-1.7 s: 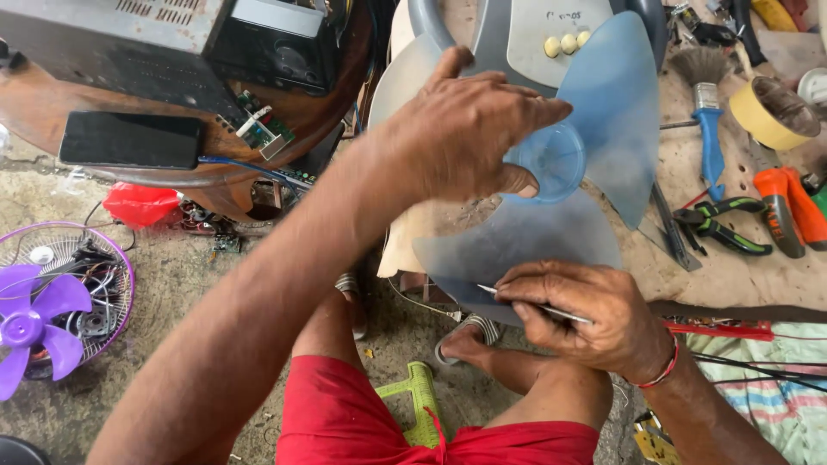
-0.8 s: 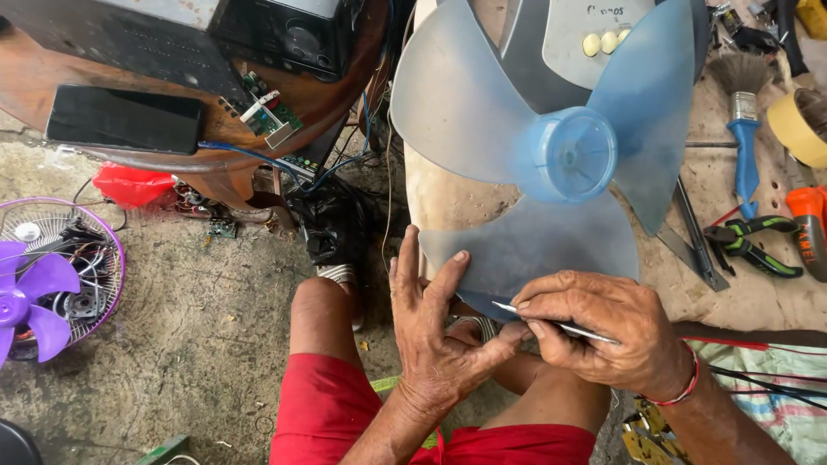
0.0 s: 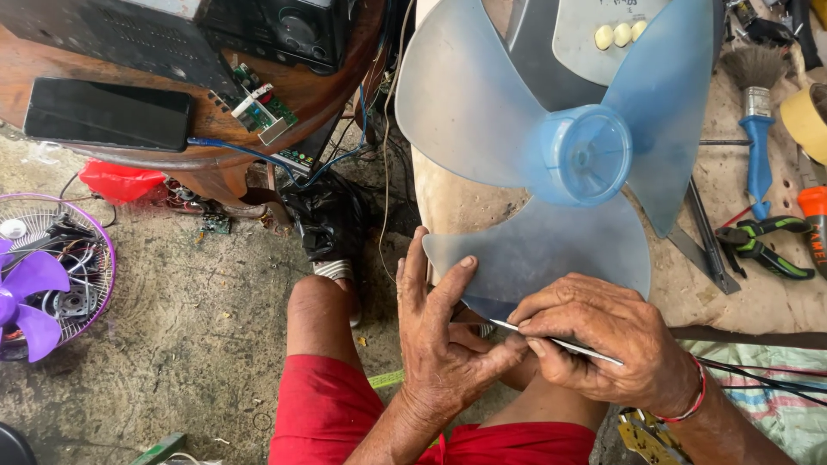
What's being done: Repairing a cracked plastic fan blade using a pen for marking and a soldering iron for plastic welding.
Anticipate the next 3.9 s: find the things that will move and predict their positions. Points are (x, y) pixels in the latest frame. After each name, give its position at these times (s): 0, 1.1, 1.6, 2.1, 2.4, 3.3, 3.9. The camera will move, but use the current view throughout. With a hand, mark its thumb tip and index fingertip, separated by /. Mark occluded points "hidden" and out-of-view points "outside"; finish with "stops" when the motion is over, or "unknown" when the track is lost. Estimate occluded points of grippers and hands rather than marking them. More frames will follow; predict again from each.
thin white pen refill: (556, 341) (557, 345) (558, 336) (559, 323) (559, 316) (561, 302) (562, 294)
right hand: (530, 339)/(524, 329) (528, 344)/(521, 335) (534, 331)/(530, 324) (538, 318)/(532, 309) (536, 307)/(533, 303) (541, 291)/(535, 289) (543, 280)/(537, 283)

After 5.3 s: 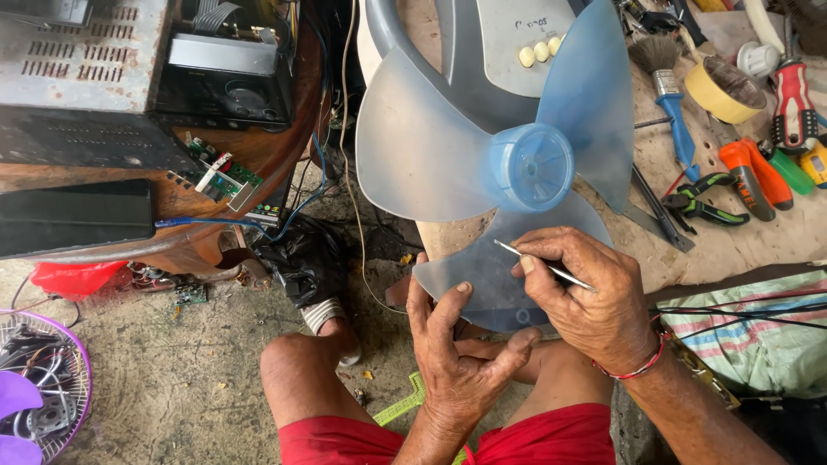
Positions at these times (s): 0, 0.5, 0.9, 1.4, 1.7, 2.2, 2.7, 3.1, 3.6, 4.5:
thin white pen refill: (543, 265) (540, 256) (537, 251) (535, 244) (537, 242) (539, 244) (534, 247) (536, 246) (538, 242) (531, 248)
right hand: (530, 255)/(521, 254) (527, 247)/(516, 240) (523, 239)/(514, 232) (522, 233)/(513, 225) (525, 232)/(518, 223) (528, 232)/(520, 222) (524, 234)/(517, 226) (526, 231)/(518, 224) (529, 231)/(521, 224) (520, 235)/(514, 226)

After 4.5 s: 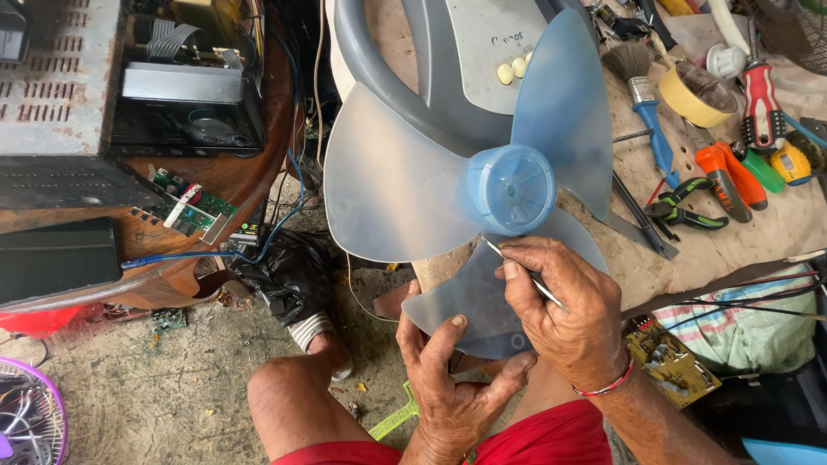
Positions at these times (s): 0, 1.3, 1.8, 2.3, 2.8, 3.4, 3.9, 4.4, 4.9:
translucent blue fan blade: (510, 190) (502, 188) (490, 186) (492, 182) (493, 182) (513, 194) (582, 317) outside outside
thin white pen refill: (526, 274) (660, 342) (537, 345) (518, 345) (518, 329) (558, 349) (736, 173) (714, 177) (691, 182)
left hand: (526, 359)/(458, 320) (498, 362)/(420, 305) (496, 363)/(413, 303) (487, 358)/(421, 309) (490, 356)/(423, 308) (367, 193)/(311, 163) (387, 380)/(402, 283) outside outside
right hand: (514, 262)/(507, 252) (617, 328)/(599, 309) (514, 340)/(492, 332) (502, 345)/(482, 333) (501, 320)/(478, 312) (531, 346)/(507, 329) (715, 175)/(709, 150) (716, 210)/(687, 171) outside/(578, 454)

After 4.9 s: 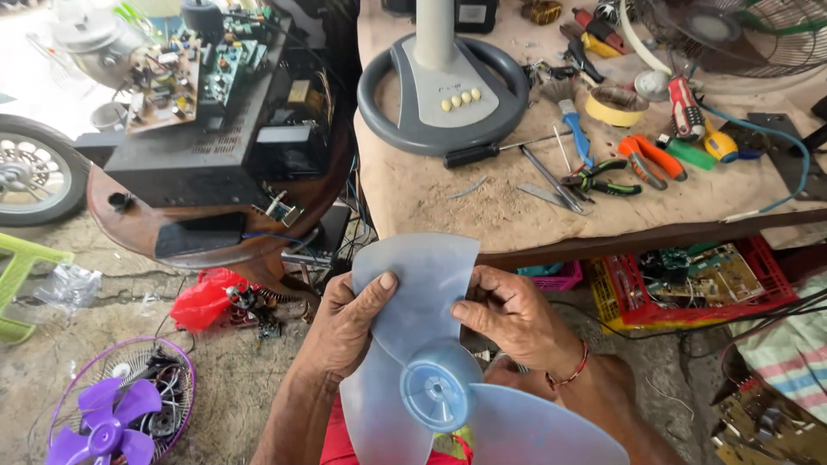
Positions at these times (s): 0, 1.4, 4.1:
translucent blue fan blade: (438, 385) (409, 344) (408, 377)
left hand: (406, 263)/(403, 305) (350, 290)/(353, 265) unknown
right hand: (452, 308)/(441, 293) (554, 296)/(503, 309) (403, 294)/(408, 298)

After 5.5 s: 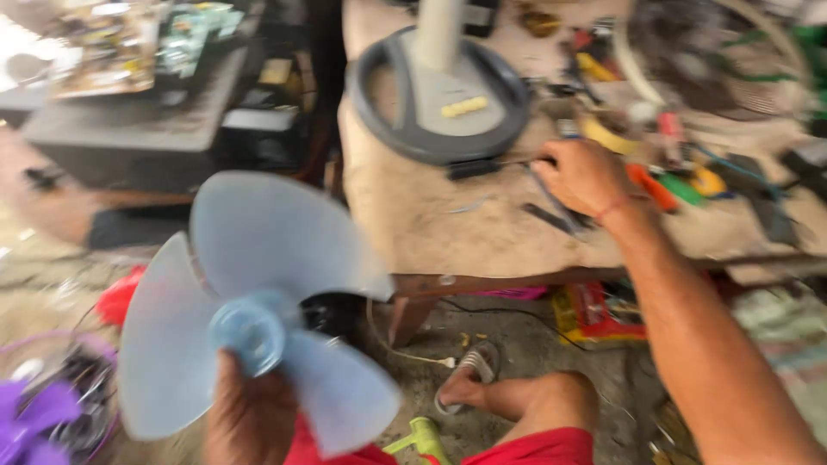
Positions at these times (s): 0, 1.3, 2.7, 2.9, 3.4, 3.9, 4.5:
translucent blue fan blade: (251, 333) (294, 249) (307, 240) (314, 243) (313, 244) (353, 261) (349, 269)
black-handled screwdriver: (494, 165) (583, 204) (493, 288) (492, 294) (489, 295) (577, 298) (613, 312)
left hand: (222, 352)/(259, 315) (264, 278)/(310, 316) (268, 273)/(325, 233) (273, 273)/(329, 234) (272, 275)/(330, 234) (332, 287)/(345, 255) (344, 304)/(328, 251)
right hand: (536, 164)/(547, 171) (579, 203)/(585, 168) (482, 302)/(484, 277) (481, 305)/(484, 279) (478, 310)/(480, 291) (557, 304)/(555, 290) (592, 314)/(599, 296)

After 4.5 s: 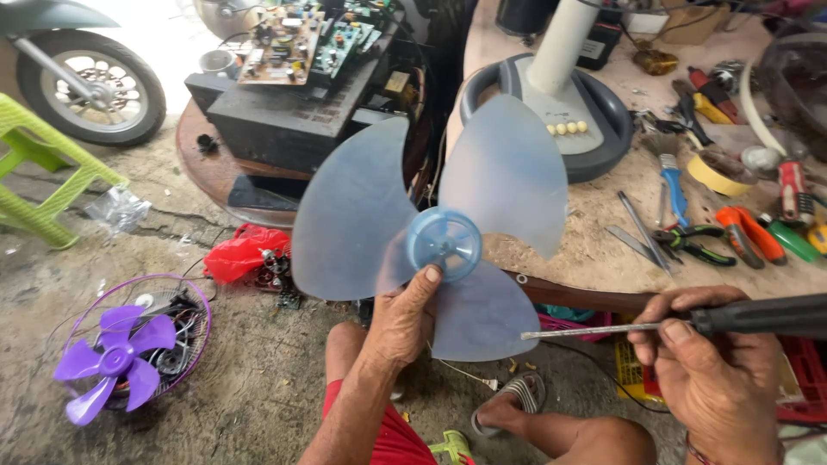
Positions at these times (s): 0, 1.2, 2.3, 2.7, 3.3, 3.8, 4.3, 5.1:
translucent blue fan blade: (443, 245) (411, 272) (498, 203) (494, 198) (507, 198) stops
black-handled screwdriver: (691, 323) (618, 189) (628, 191) stops
flat metal cutter blade: (633, 244) (633, 244) (641, 256) (635, 260) (713, 259) (588, 265) (528, 242) (527, 243)
left hand: (437, 271)/(426, 228) (393, 284)/(388, 328) (501, 183)/(478, 212) (484, 182)/(464, 204) (506, 174)/(490, 191) (503, 185)/(476, 188) (499, 196)/(459, 189) (499, 197)/(457, 186)
right hand: (668, 326)/(678, 310) (640, 193)/(634, 168) (640, 264)/(647, 262) (638, 270)/(645, 267) (710, 268)/(727, 265) (600, 280)/(594, 257) (544, 251)/(548, 247) (540, 250)/(544, 247)

